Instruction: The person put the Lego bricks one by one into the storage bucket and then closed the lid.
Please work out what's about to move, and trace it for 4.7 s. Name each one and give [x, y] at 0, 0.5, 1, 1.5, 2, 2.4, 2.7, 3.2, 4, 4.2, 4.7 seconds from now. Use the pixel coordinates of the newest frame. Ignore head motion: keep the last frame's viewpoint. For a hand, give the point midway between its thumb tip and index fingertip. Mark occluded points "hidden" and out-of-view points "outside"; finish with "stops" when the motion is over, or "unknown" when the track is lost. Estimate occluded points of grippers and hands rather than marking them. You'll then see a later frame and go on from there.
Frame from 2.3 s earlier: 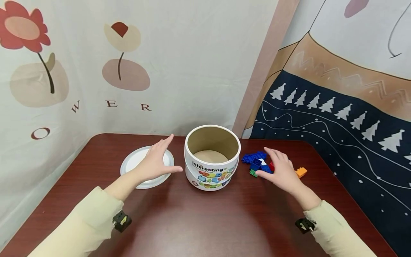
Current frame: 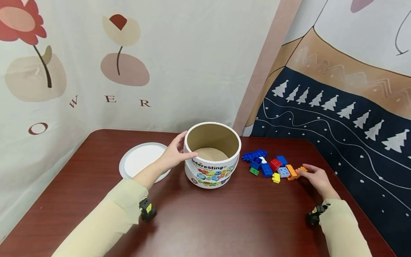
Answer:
orange Lego brick: [301, 171] [301, 168] [291, 155] [277, 144] [263, 136] [246, 132] [232, 134] [221, 142] hidden hidden hidden
right hand: [295, 167] [298, 164] [289, 150] [276, 137] [262, 129] [243, 125] [228, 128] [219, 131] [273, 137] [283, 147] [288, 167]

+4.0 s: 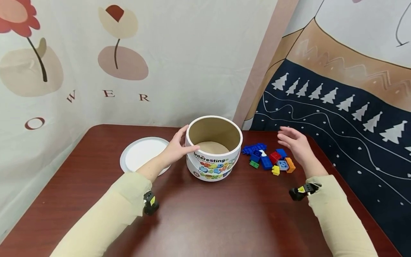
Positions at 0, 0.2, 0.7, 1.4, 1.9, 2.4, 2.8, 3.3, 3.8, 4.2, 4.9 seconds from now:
orange Lego brick: [290, 165] [290, 165] [290, 165] [291, 165] [292, 158] [284, 147] [274, 137] [258, 128] [240, 125] [229, 128] [208, 143]
right hand: [274, 131] [284, 140] [288, 160] [287, 163] [288, 155] [280, 142] [270, 133] [254, 123] [237, 121] [225, 124] [241, 120]

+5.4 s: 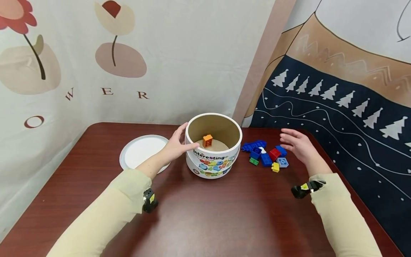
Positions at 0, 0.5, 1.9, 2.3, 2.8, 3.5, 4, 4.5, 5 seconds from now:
light blue Lego brick: [283, 162] [283, 162] [284, 164] [285, 159] [279, 148] [268, 134] [257, 126] [238, 123] [231, 126]
right hand: [277, 132] [283, 150] [279, 165] [279, 159] [273, 147] [262, 133] [251, 124] [233, 122] [227, 124]

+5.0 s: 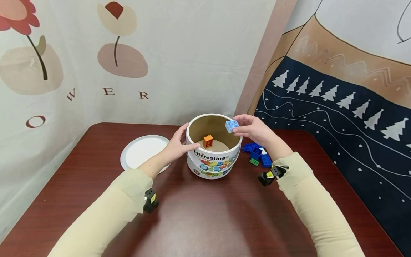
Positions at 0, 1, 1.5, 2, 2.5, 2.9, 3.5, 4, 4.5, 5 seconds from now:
light blue Lego brick: [232, 126] [207, 148] stops
red Lego brick: [275, 155] [275, 155] [275, 155] [275, 154] [276, 156] [279, 152] [278, 139] [270, 129] [253, 123] [230, 125]
right hand: [228, 125] [271, 131] [275, 147] [271, 153] [274, 153] [277, 149] [278, 134] [269, 123] [251, 117] [227, 120]

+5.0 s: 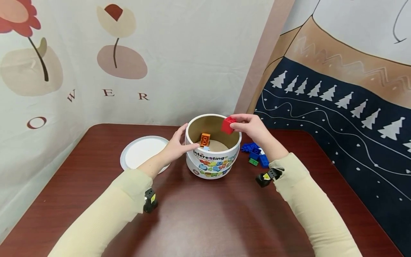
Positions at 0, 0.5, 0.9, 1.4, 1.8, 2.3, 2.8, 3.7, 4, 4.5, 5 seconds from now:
red Lego brick: [229, 126] [221, 130] [206, 145] stops
dark blue Lego brick: [279, 150] [279, 150] [279, 150] [279, 150] [279, 150] [278, 152] [279, 152] [278, 142] [275, 137] [265, 128] [252, 121]
right hand: [226, 120] [219, 123] [234, 119] [269, 124] [281, 138] [279, 147] [277, 151] [277, 139] [274, 133] [264, 124] [251, 117]

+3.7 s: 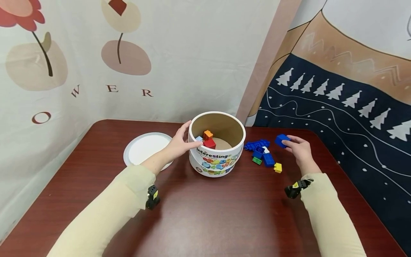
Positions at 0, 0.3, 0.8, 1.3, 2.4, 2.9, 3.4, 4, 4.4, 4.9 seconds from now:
dark blue Lego brick: [283, 141] [280, 136] [270, 127] [257, 119] [219, 134] [212, 148] stops
right hand: [281, 138] [278, 132] [269, 123] [255, 115] [221, 119] [247, 123] [267, 145] [273, 162] [271, 168] [273, 165]

